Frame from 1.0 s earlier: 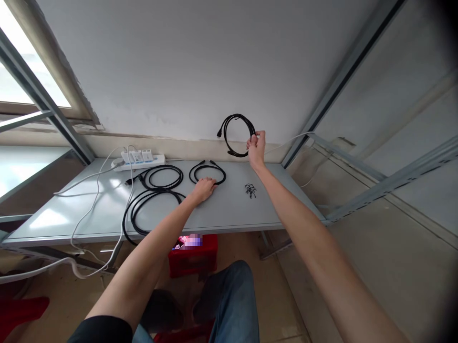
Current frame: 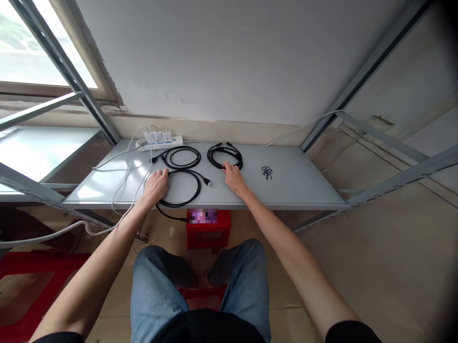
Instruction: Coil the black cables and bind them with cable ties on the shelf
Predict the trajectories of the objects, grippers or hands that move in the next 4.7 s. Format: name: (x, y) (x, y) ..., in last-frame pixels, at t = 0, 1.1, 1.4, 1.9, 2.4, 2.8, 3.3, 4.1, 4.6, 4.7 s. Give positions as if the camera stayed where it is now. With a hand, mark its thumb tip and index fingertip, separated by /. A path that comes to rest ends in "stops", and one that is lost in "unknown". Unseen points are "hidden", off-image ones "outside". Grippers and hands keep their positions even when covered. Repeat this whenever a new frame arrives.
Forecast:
large loosely coiled black cable: (179, 188) (185, 192) (183, 190) (171, 178) stops
left hand: (162, 184)/(167, 176) (178, 179)/(190, 172) (176, 176)/(184, 173) (166, 166)/(168, 163) (186, 160)/(193, 152) (213, 182)/(221, 163) (224, 179)/(226, 176) (219, 180)/(224, 180) stops
right hand: (226, 170)/(221, 169) (228, 171)/(221, 169) (228, 170)/(222, 168) (227, 170)/(222, 169) (227, 171)/(222, 173) (221, 173)/(219, 176) (234, 166)/(234, 171) (229, 167)/(232, 172) (231, 168)/(231, 176) (231, 167)/(232, 176)

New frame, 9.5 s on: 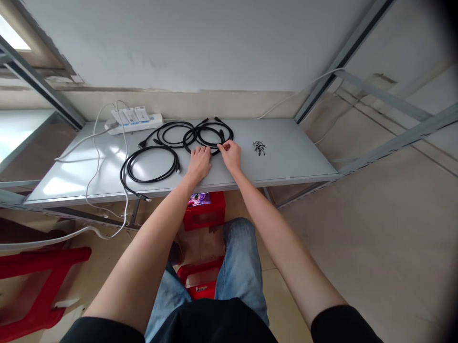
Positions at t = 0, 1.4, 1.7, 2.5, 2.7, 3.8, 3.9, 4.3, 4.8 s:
coiled black cable: (202, 140) (201, 140) (201, 139) (200, 140) (200, 140) (203, 140) (202, 141) (203, 136) (183, 109)
left hand: (207, 158)/(211, 155) (207, 158)/(210, 156) (206, 158)/(210, 155) (206, 159)/(210, 156) (207, 159)/(210, 156) (206, 159)/(209, 158) (206, 159)/(209, 158) (209, 153)/(209, 154) (148, 105)/(160, 127)
right hand: (215, 139)/(222, 149) (219, 145)/(218, 150) (219, 146)/(217, 151) (212, 157)/(212, 154) (213, 152)/(213, 156) (275, 139)/(271, 140) (278, 141)/(273, 141) (276, 143)/(273, 142) (285, 144)/(277, 142)

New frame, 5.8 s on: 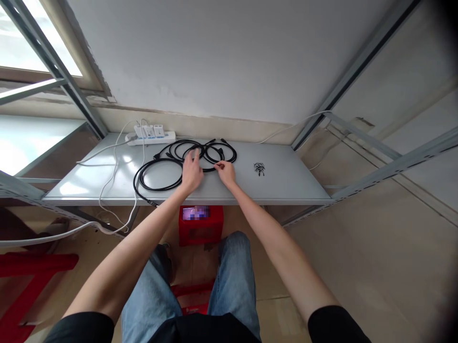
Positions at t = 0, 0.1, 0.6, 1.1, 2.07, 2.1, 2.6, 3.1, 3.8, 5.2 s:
left hand: (198, 167)/(199, 151) (208, 173)/(212, 163) (211, 172)/(215, 168) stops

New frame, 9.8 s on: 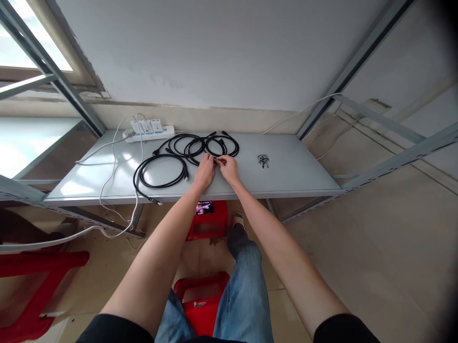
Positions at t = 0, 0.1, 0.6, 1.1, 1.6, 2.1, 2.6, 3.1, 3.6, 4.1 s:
right hand: (217, 161)/(215, 162) (218, 161)/(215, 163) (221, 159)/(219, 161) (226, 158)/(224, 159) (227, 159)/(225, 160) (227, 159)/(225, 160) (241, 152)/(238, 154) (267, 164)/(259, 161) (283, 170)/(281, 163) (281, 169)/(279, 166)

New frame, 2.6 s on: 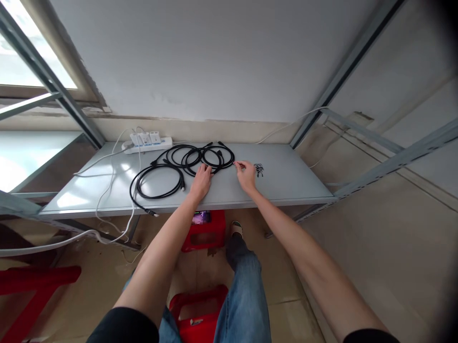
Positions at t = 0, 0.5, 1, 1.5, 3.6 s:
coiled black cable: (198, 162) (197, 163) (198, 161) (199, 162) (187, 108)
left hand: (209, 175)/(212, 175) (210, 175)/(211, 177) (210, 173)/(211, 173) (214, 175)/(209, 177) (186, 96)/(182, 114)
right hand: (235, 163)/(232, 165) (260, 174)/(253, 171) (276, 179)/(275, 172) (275, 178)/(272, 175) (273, 177)/(271, 177)

